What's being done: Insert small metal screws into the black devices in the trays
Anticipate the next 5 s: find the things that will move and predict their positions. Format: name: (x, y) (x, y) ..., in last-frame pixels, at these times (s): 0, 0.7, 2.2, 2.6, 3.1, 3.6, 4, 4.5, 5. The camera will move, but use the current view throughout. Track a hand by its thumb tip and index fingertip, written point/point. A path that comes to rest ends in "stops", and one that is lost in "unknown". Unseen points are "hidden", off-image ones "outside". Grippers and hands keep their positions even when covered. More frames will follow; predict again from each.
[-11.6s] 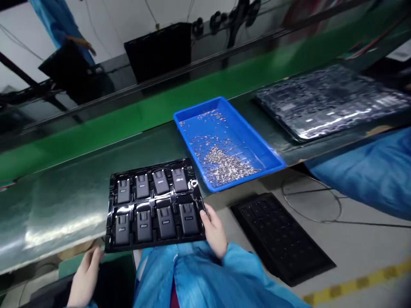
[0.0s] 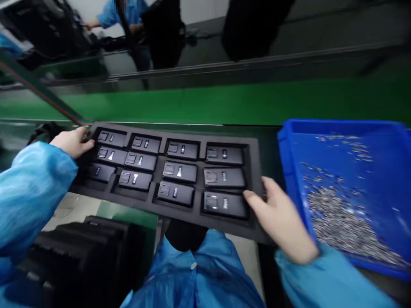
black foam tray with twelve devices: (166, 171) (183, 177) (222, 184) stops
handful of small metal screws: hidden hidden hidden outside outside (217, 231) (177, 219) (171, 209) (167, 214)
left hand: (95, 142)/(87, 134) (138, 163)/(133, 165) (177, 191)/(182, 180) (199, 196)/(207, 186) (229, 201)/(235, 197) (199, 204)/(219, 201) (173, 194)/(182, 187) (164, 193)/(170, 183) (162, 197)/(173, 188)
right hand: (245, 190)/(246, 179) (374, 199)/(379, 179) unknown

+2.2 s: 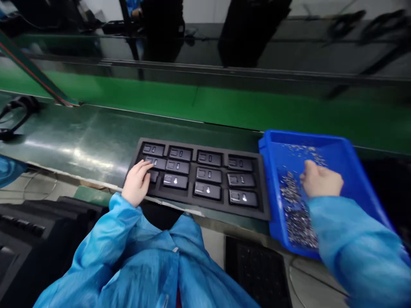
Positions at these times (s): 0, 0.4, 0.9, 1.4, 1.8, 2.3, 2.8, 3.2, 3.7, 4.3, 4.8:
handful of small metal screws: hidden (350, 195) (367, 206) (171, 202) (143, 195) (141, 189) (137, 194) (138, 195) (138, 195) (137, 196) (114, 203)
left hand: (149, 174)/(155, 165) (164, 177)/(172, 169) (188, 182)/(193, 179) (165, 185)/(182, 183) (145, 177)/(153, 171) (138, 175)/(143, 166) (135, 179)/(145, 171) (137, 180)/(147, 173) (136, 181)/(147, 174) (137, 179)/(150, 172) (107, 190)/(118, 180)

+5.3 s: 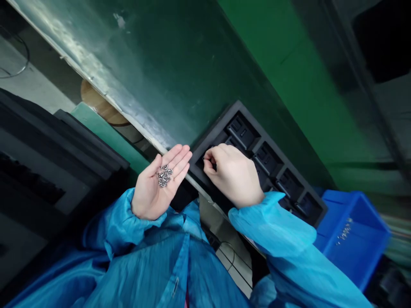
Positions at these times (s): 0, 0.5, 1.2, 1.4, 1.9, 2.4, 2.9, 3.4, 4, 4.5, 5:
handful of small metal screws: (164, 176) (164, 175) (170, 178) (177, 181) (192, 188) (193, 188) (177, 180) (177, 181) (195, 188) (205, 189) (204, 188)
small metal screw: hidden hidden hidden hidden hidden hidden hidden hidden hidden (210, 179) (234, 162)
left hand: (162, 154)/(176, 145) (160, 153)/(176, 145) (168, 156)/(185, 147) (174, 157)/(194, 149) (194, 163)/(214, 155) (196, 164)/(215, 160) (176, 158)/(194, 151) (177, 158)/(195, 151) (196, 164)/(220, 163) (205, 166)/(227, 170) (208, 164)/(230, 162)
right hand: (211, 159)/(210, 161) (209, 159)/(205, 161) (214, 173)/(204, 158) (214, 174)/(207, 164) (206, 185)/(203, 186) (216, 184)/(214, 186) (223, 143)/(219, 146) (219, 148)/(214, 148) (209, 177)/(203, 175) (217, 178)/(214, 182) (240, 159)/(239, 160)

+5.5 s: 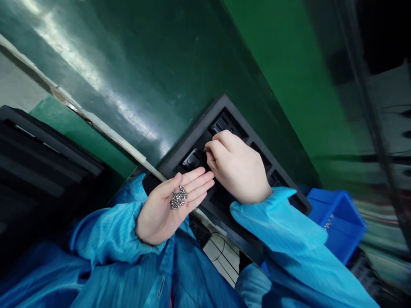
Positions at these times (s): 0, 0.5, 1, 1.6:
handful of small metal screws: (179, 198) (173, 197) (180, 201) (186, 207)
left hand: (182, 170)/(204, 168) (175, 170)/(198, 166) (181, 172)/(210, 169) (188, 175)/(218, 181)
right hand: (212, 149)/(207, 152) (212, 161)/(203, 152) (199, 191)/(193, 190) (195, 190)/(194, 197)

